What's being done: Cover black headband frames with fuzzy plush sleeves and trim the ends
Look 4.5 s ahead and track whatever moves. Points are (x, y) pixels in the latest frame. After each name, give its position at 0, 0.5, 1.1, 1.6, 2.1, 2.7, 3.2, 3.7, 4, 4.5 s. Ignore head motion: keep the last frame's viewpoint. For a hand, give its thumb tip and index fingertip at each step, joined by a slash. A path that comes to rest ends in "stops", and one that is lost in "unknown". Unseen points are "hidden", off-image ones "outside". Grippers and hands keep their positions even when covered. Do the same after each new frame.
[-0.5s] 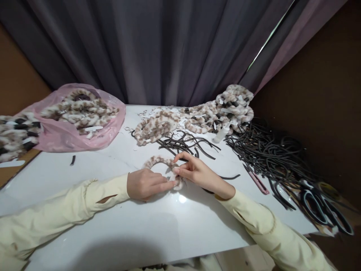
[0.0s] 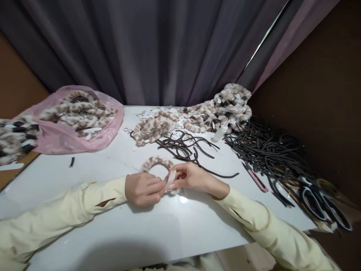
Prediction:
fuzzy white-and-brown plush headband: (160, 163) (160, 163) (159, 162) (159, 161) (159, 160) (161, 167) (159, 171) stops
left hand: (163, 191)/(156, 196) (164, 190)/(155, 198) (162, 183)/(165, 186) (158, 177)/(159, 186) (161, 174)/(162, 180) (169, 168)/(160, 170) (164, 174)/(166, 171) (167, 171)/(162, 170) (169, 171)/(163, 172) (170, 172)/(163, 173)
right hand: (167, 188)/(167, 180) (167, 181)/(167, 186) (180, 181)/(166, 182) (178, 183)/(166, 174) (171, 180)/(168, 177) (172, 175)/(166, 167) (175, 176)/(164, 165) (178, 166)/(167, 166) (169, 172)/(166, 172) (170, 177)/(171, 178)

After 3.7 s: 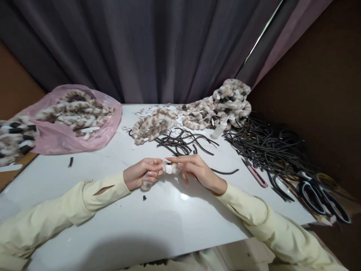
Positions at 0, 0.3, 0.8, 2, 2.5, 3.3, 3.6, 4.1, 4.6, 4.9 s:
fuzzy white-and-brown plush headband: (159, 169) (159, 170) (159, 170) (163, 172) (157, 170) (161, 155) (158, 158) (157, 158) (161, 157) (161, 157)
left hand: (166, 169)/(161, 168) (168, 169)/(162, 170) (169, 170)/(162, 171) (172, 164)/(164, 178) (171, 162)/(167, 172) (171, 159)/(163, 167) (172, 157)/(167, 158) (173, 152)/(167, 159) (173, 163)/(167, 158) (173, 163)/(167, 158)
right hand: (177, 163)/(166, 164) (168, 169)/(166, 170) (169, 175)/(171, 176) (176, 176)/(169, 170) (182, 156)/(176, 150) (175, 156)/(172, 158) (172, 160)/(168, 163) (171, 159)/(168, 162) (169, 159)/(167, 162) (173, 158)/(167, 159)

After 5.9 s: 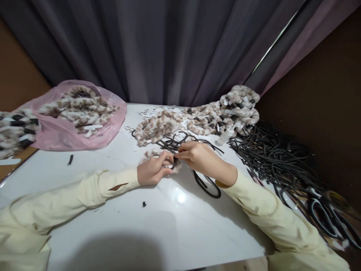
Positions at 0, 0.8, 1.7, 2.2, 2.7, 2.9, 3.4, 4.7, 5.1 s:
fuzzy white-and-brown plush headband: (161, 158) (162, 158) (154, 156) (155, 159) (165, 157) (166, 158) (172, 164) (160, 165) (159, 170)
black trim strip: (175, 158) (176, 161) (167, 149) (163, 167) (171, 158) (173, 159) (178, 179) (174, 155) (173, 154)
left hand: (171, 168)/(172, 162) (172, 171)/(166, 176) (162, 145)/(159, 140) (169, 145)/(161, 141) (170, 155)/(164, 160) (172, 158)/(168, 163) (159, 171)/(165, 176) (174, 154)/(168, 155) (176, 152)/(167, 158)
right hand: (183, 155)/(176, 160) (178, 156)/(169, 159) (172, 163)/(165, 142) (168, 159)/(179, 171) (175, 155)/(177, 161) (176, 152)/(178, 161) (177, 155)/(178, 164) (179, 153)/(180, 147) (177, 155)/(172, 154)

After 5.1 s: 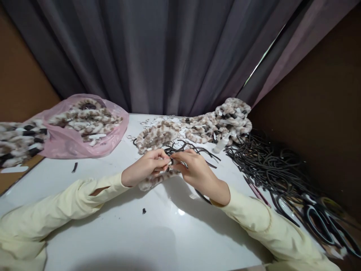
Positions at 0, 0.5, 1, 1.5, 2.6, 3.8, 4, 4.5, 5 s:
fuzzy white-and-brown plush headband: (159, 176) (159, 166) (164, 159) (164, 157) (166, 166) (168, 173) (160, 176) (153, 170) (162, 160)
black trim strip: (171, 161) (164, 161) (155, 161) (164, 181) (169, 160) (167, 159) (167, 158) (166, 156) (166, 187)
left hand: (174, 159)/(165, 164) (169, 154)/(162, 156) (166, 160)/(160, 161) (154, 158)/(170, 151) (167, 160)/(165, 168) (170, 161)/(170, 164) (168, 154)/(166, 159) (163, 154)/(160, 155) (160, 156)/(155, 164)
right hand: (175, 162)/(171, 161) (175, 166)/(171, 166) (170, 162)/(166, 165) (167, 163)/(167, 173) (183, 170)/(172, 174) (172, 155)/(172, 161) (174, 158)/(172, 158) (165, 167)/(162, 164) (162, 168)/(171, 178)

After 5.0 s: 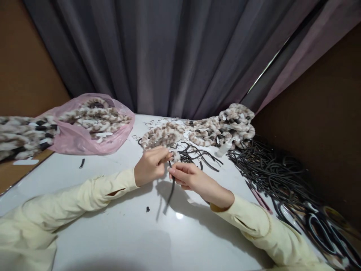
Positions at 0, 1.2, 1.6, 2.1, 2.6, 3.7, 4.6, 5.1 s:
fuzzy white-and-brown plush headband: (168, 160) (169, 181) (168, 184) (165, 181) (163, 168) (174, 160) (170, 164) (173, 168)
black trim strip: (172, 187) (178, 158) (178, 161) (176, 160) (173, 161) (168, 166) (168, 180) (180, 172)
left hand: (166, 156)/(162, 164) (179, 165)/(173, 169) (180, 169)/(174, 171) (174, 160)/(170, 162) (173, 156)/(167, 157) (169, 157)/(172, 154) (164, 160)/(171, 159) (173, 161)/(175, 165)
right hand: (169, 168)/(177, 178) (181, 159)/(180, 160) (179, 160)/(180, 162) (185, 151)/(181, 149) (173, 164)/(167, 163) (169, 163)/(169, 174) (170, 169)/(174, 182) (183, 164)/(180, 168)

